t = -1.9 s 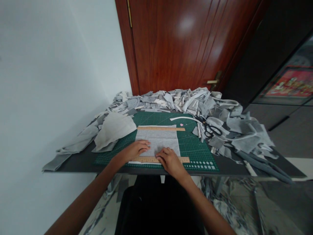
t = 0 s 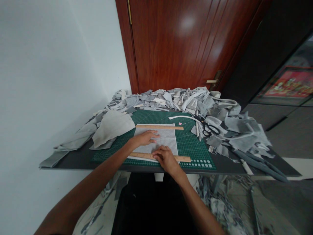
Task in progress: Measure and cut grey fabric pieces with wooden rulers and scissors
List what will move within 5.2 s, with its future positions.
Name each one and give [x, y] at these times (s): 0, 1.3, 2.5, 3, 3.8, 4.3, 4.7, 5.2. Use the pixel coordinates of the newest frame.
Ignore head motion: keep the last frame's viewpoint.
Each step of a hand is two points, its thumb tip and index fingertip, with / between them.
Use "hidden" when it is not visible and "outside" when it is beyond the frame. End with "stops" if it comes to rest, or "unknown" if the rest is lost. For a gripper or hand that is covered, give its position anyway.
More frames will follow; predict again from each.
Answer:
wooden ruler: [158, 157] [158, 162] [158, 163] [157, 163] [154, 165] stops
left hand: [155, 142]/[160, 137] [155, 142]/[160, 137] [153, 147]/[159, 143] [151, 148]/[157, 144] [150, 149]/[157, 144] [153, 140]/[159, 139] [151, 123]/[156, 124] [152, 127]/[154, 127]
right hand: [155, 156]/[151, 155] [152, 165]/[151, 160] [151, 164]/[152, 161] [151, 165]/[152, 161] [153, 119]/[151, 120] [157, 121]/[154, 121] [162, 121]/[158, 121] [161, 126]/[158, 127]

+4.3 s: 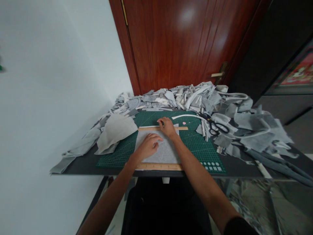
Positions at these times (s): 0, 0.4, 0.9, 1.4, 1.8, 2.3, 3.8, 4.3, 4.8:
pink tailor's chalk: [184, 123] [184, 123] [184, 123] [184, 123] [183, 123] [181, 122] [159, 125] [165, 126] [176, 125]
left hand: [156, 142]/[163, 141] [154, 124]/[159, 125] [155, 128]/[157, 128] [155, 129]/[157, 126] [155, 129]/[157, 126] [156, 129]/[157, 128] stops
right hand: [160, 122]/[157, 122] [165, 122]/[161, 121] [164, 127]/[161, 127] [168, 126]/[166, 124] [186, 121]/[187, 120] [182, 121]/[182, 121] [160, 125]/[159, 126] [167, 125]/[165, 126] [177, 125]/[176, 125]

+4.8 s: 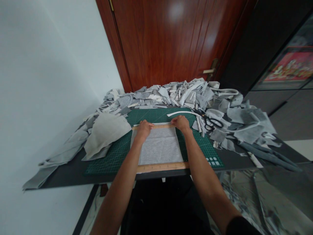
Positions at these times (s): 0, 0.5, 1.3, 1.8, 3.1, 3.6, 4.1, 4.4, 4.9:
pink tailor's chalk: [172, 123] [174, 122] [160, 124] [166, 123] [157, 121] [154, 123] [151, 124] [155, 124] [166, 123]
right hand: [173, 123]/[172, 122] [174, 123]/[173, 122] [161, 123]/[159, 124] [167, 123]/[165, 123] [157, 121]/[155, 122] [154, 124]/[152, 124] [151, 124]/[150, 124] [156, 124]/[154, 124] [167, 123]/[166, 123]

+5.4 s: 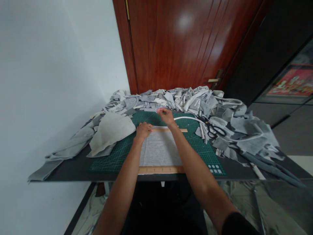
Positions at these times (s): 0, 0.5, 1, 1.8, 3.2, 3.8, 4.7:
pink tailor's chalk: [158, 111] [153, 124] [151, 126] [157, 127] [149, 126] [158, 127] [170, 127]
right hand: [157, 112]/[156, 112] [153, 124]/[152, 125] [152, 127]/[150, 127] [157, 128]/[155, 127] [149, 127]/[147, 127] [159, 128]/[157, 127] [171, 128]/[169, 128]

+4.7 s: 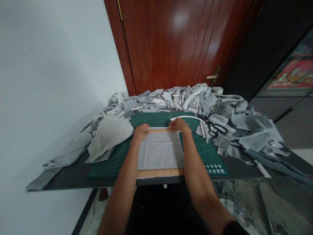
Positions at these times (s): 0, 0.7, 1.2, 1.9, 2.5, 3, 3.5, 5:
pink tailor's chalk: [170, 127] [152, 127] [148, 127] [145, 129] [157, 127] [150, 127] [150, 127] [144, 128]
left hand: [149, 132]/[150, 127] [148, 132]/[149, 127] [145, 132]/[148, 127] [145, 132]/[144, 122] [146, 132]/[145, 123] [145, 131]/[146, 124] [142, 131]/[144, 124] [142, 130]/[143, 123]
right hand: [171, 128]/[169, 127] [152, 127]/[151, 128] [148, 128]/[146, 127] [145, 128]/[143, 128] [159, 127]/[157, 127] [150, 128]/[147, 129] [150, 128]/[147, 129] [146, 128]/[143, 128]

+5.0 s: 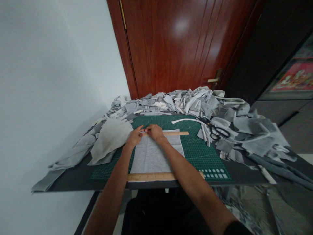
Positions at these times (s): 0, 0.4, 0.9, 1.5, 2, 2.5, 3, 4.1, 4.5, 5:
pink tailor's chalk: [146, 131] [156, 130] [149, 130] [143, 132] [143, 132] [150, 131] [149, 130] [139, 132] [151, 131] [185, 123]
right hand: [147, 131]/[145, 131] [157, 131]/[155, 131] [149, 131]/[147, 131] [144, 132]/[142, 132] [143, 131]/[141, 131] [150, 131]/[148, 131] [149, 130]/[148, 130] [140, 132]/[138, 132] [152, 132]/[150, 132] [185, 123]/[184, 122]

